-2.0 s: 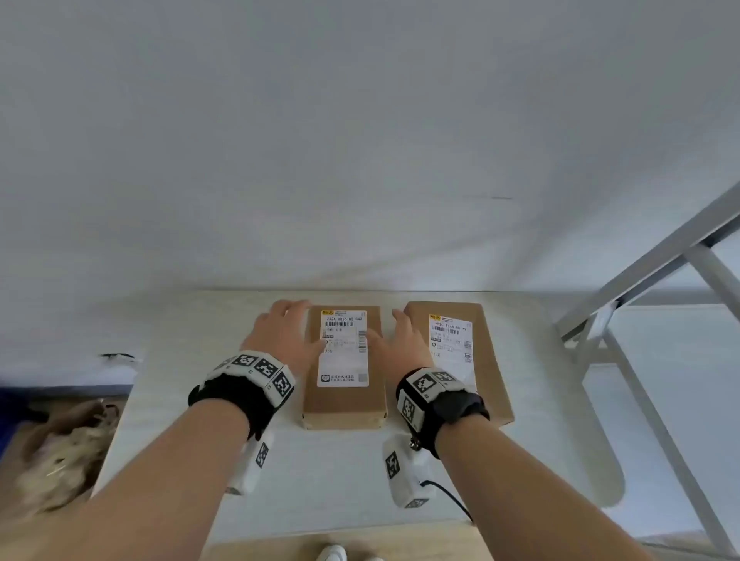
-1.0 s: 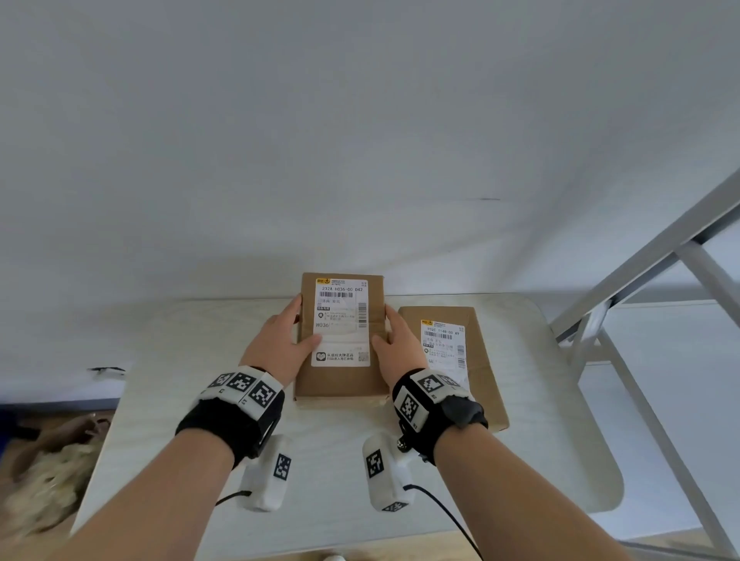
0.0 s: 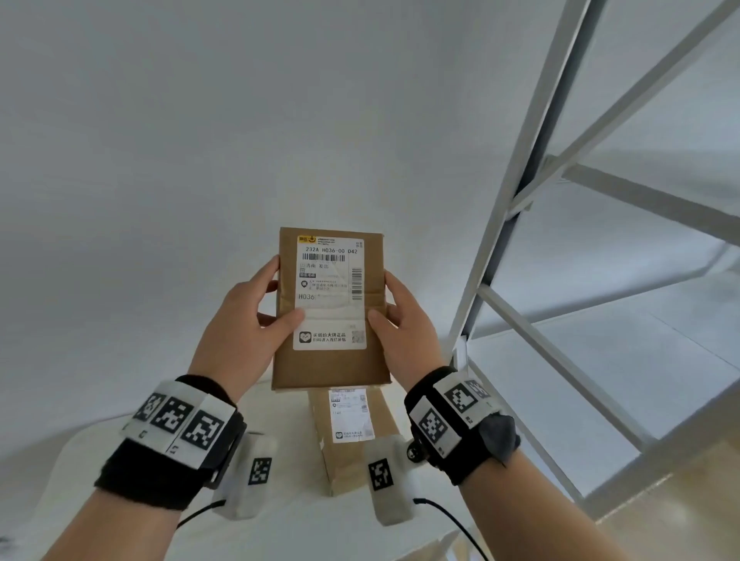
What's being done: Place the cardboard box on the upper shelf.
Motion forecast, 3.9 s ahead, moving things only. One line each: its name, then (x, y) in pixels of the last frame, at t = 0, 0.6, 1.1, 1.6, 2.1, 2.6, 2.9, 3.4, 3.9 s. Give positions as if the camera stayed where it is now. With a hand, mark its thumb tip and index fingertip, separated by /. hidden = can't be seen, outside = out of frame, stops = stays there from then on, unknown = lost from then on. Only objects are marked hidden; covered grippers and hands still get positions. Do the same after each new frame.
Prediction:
cardboard box with shipping label H036: (331, 309) outside hidden outside outside outside outside outside outside
left hand: (302, 307)/(288, 253) outside unknown
right hand: (371, 312)/(372, 268) outside unknown

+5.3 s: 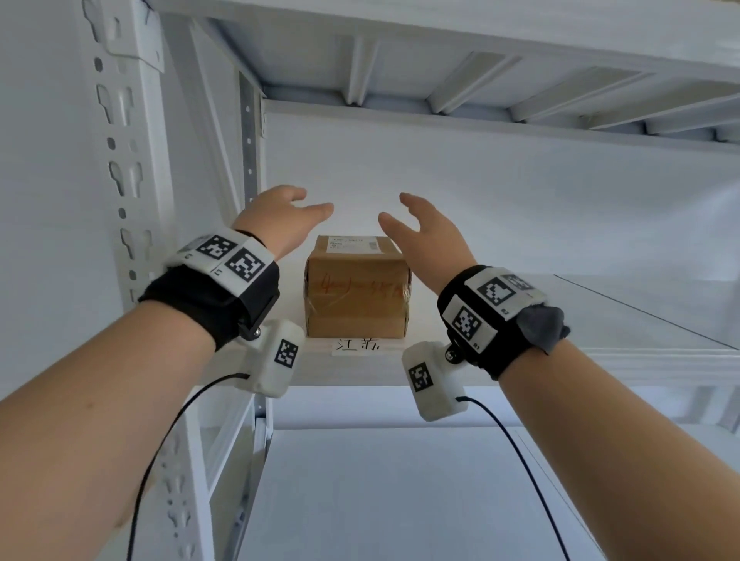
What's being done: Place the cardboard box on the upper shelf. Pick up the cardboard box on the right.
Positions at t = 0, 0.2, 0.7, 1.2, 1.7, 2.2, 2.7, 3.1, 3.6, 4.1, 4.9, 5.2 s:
left hand: (332, 200)/(306, 189) (344, 215)/(315, 176) (318, 372)/(302, 301) (181, 457)/(168, 372) outside outside outside outside (15, 339)/(27, 312) (65, 386)/(74, 366) (79, 466)/(98, 437) (78, 465)/(98, 438)
right hand: (383, 211)/(402, 189) (379, 230)/(399, 187) (350, 379)/(366, 311) (232, 460)/(260, 366) outside outside outside outside (51, 337)/(82, 309) (113, 387)/(149, 369) (128, 464)/(154, 446) (123, 471)/(149, 445)

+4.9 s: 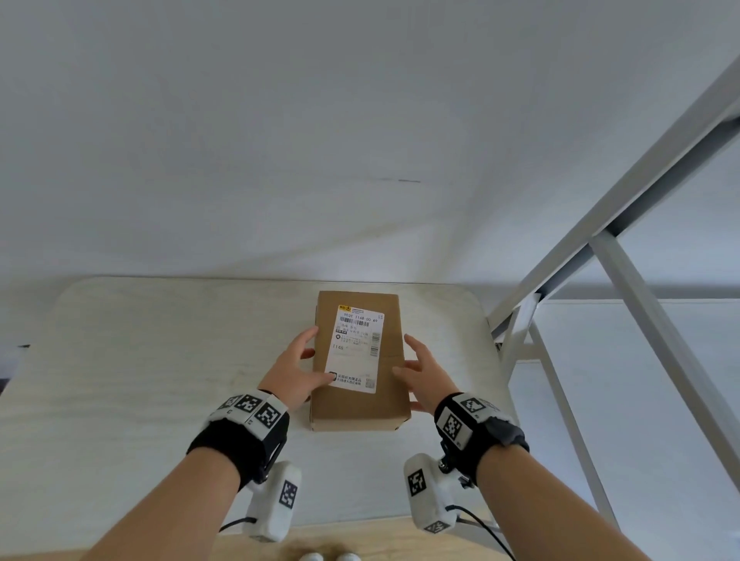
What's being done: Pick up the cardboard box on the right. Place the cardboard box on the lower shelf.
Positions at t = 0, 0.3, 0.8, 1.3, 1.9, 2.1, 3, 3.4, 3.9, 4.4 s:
cardboard box with tilted shipping label T148: (358, 360) (362, 361) (369, 281) (434, 96) hidden hidden hidden hidden hidden hidden
left hand: (331, 377)/(319, 325) (330, 377)/(322, 327) (328, 307)/(323, 243) (353, 153)/outside unknown
right hand: (396, 371)/(404, 336) (396, 381)/(400, 336) (411, 315)/(421, 259) (518, 181)/(588, 26) unknown

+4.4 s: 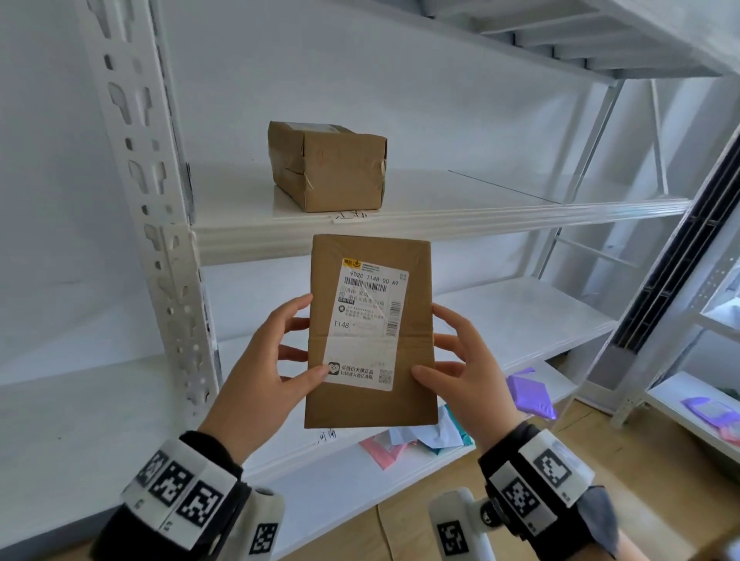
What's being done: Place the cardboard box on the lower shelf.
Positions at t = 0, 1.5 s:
cardboard box with tilted shipping label T148: (371, 332) (315, 373)
left hand: (330, 366)/(314, 296) (297, 382)/(283, 359)
right hand: (412, 366)/(429, 307) (340, 371)/(332, 350)

